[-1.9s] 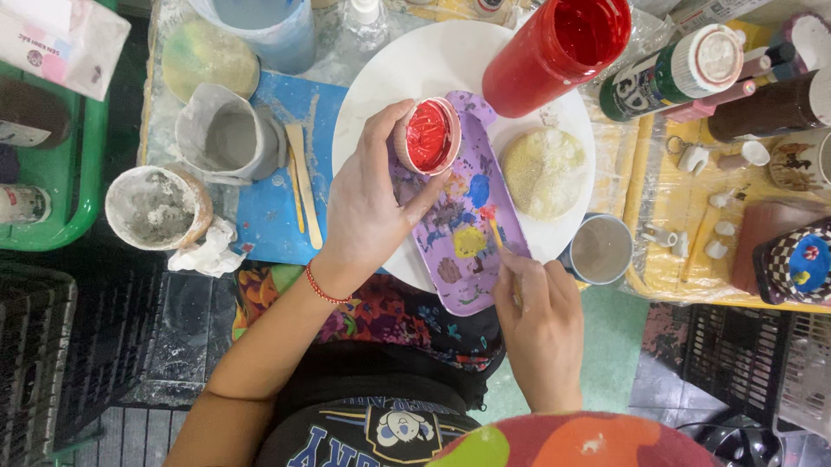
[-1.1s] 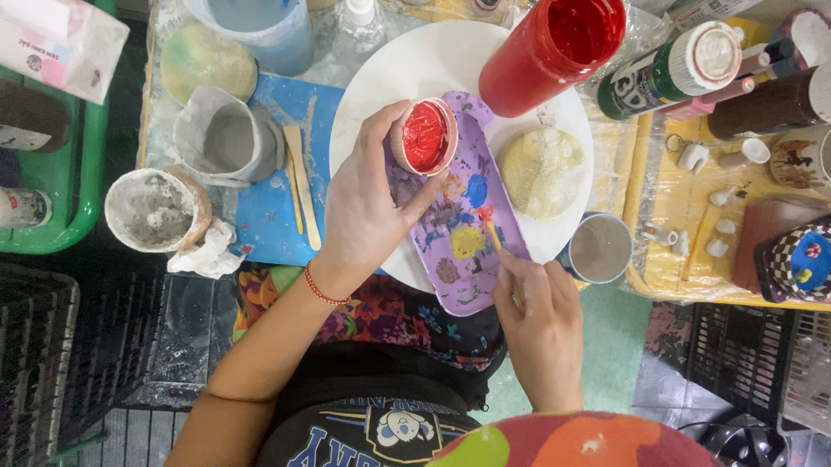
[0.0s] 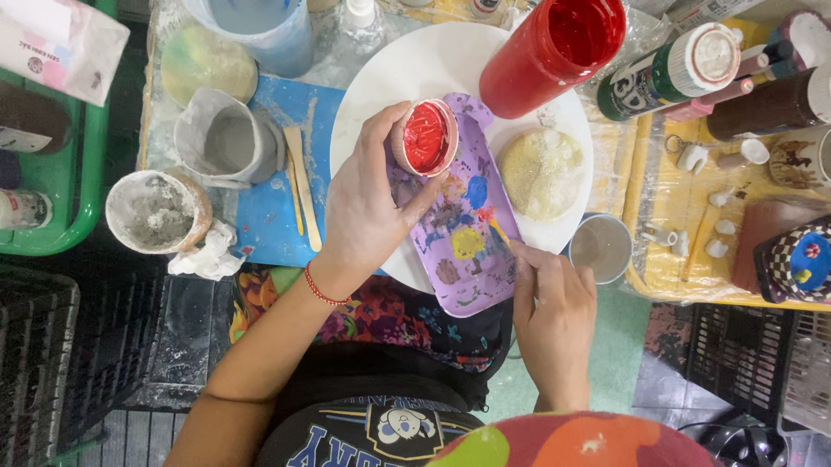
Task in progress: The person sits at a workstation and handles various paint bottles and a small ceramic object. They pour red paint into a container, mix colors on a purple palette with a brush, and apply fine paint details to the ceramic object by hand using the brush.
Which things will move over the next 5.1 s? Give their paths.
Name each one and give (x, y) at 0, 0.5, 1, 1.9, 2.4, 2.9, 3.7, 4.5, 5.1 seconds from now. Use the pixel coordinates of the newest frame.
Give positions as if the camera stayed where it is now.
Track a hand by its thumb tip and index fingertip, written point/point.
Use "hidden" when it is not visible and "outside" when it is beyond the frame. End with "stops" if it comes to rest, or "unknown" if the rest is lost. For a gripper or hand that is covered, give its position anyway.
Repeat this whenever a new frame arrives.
white paint bottle lid with red inside: (426, 136) (410, 135) (377, 95) outside (582, 10) stops
small yellow paint stick: (506, 241) (526, 252) (536, 252) (534, 239) (588, 248) (241, 226) (215, 157) (231, 159) (295, 189)
thin blue paintbrush: hidden hidden hidden hidden hidden hidden outside outside (468, 124)
left hand: (446, 176)/(400, 103) (426, 178)/(380, 104) (408, 130)/(341, 55) (590, 67)/outside (548, 253)/(537, 153) (250, 250)/(284, 245) (219, 185)/(253, 201) (234, 183)/(265, 201) (298, 220)/(337, 232)
right hand: (522, 262)/(518, 251) (541, 272)/(541, 260) (543, 265)/(547, 260) (543, 256)/(550, 249) (572, 279)/(602, 270) (343, 275)/(340, 250) outside outside (575, 165)/(597, 177)

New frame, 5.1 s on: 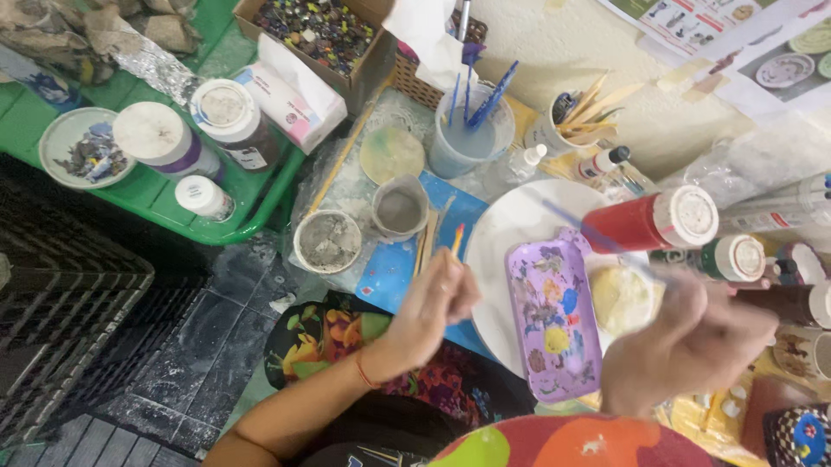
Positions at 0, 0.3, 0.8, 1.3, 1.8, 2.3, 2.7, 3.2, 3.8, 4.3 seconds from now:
small yellow paint stick: (456, 248) (500, 294) (521, 315) (551, 341) (551, 348) (548, 351) (538, 337) (527, 342) stops
thin blue paintbrush: (613, 246) (580, 336) (607, 370) (631, 410) (633, 408) (639, 414) (639, 414) (611, 414) (608, 413) (610, 406)
left hand: (455, 269)/(468, 288) (561, 348)/(537, 306) (559, 349)/(543, 325) (539, 350)/(528, 365) (542, 355)/(526, 371) (539, 364)/(533, 363) (530, 350)/(525, 341) (525, 354)/(520, 348) stops
right hand: (691, 290)/(696, 303) (631, 410)/(626, 395) (647, 422)/(629, 400) (656, 423)/(654, 423) (687, 429)/(656, 423) (678, 432)/(663, 439) (679, 436)/(668, 443) (645, 445)/(636, 441) (644, 439)/(634, 439) (640, 433)/(638, 435)

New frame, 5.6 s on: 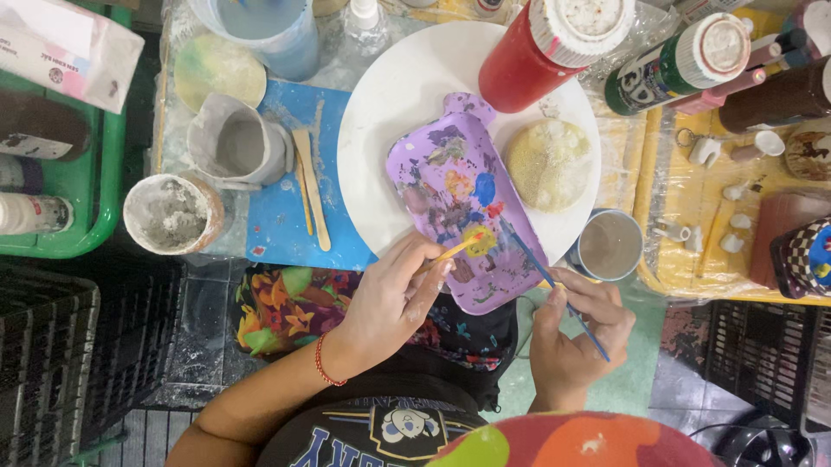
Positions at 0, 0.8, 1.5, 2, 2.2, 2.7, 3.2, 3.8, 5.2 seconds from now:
small yellow paint stick: (451, 253) (396, 178) hidden hidden hidden hidden hidden hidden hidden
left hand: (449, 268)/(438, 260) (376, 204)/(385, 185) (305, 34)/outside (444, 204)/(429, 136) (440, 203)/(428, 134) (443, 203)/(428, 137) stops
right hand: (555, 284)/(579, 294) (550, 278)/(565, 287) (567, 279)/(582, 287) (561, 279)/(577, 285) (556, 277)/(572, 286) (568, 277)/(583, 284) (562, 274)/(575, 282) (570, 275)/(588, 282) (572, 269)/(587, 276)

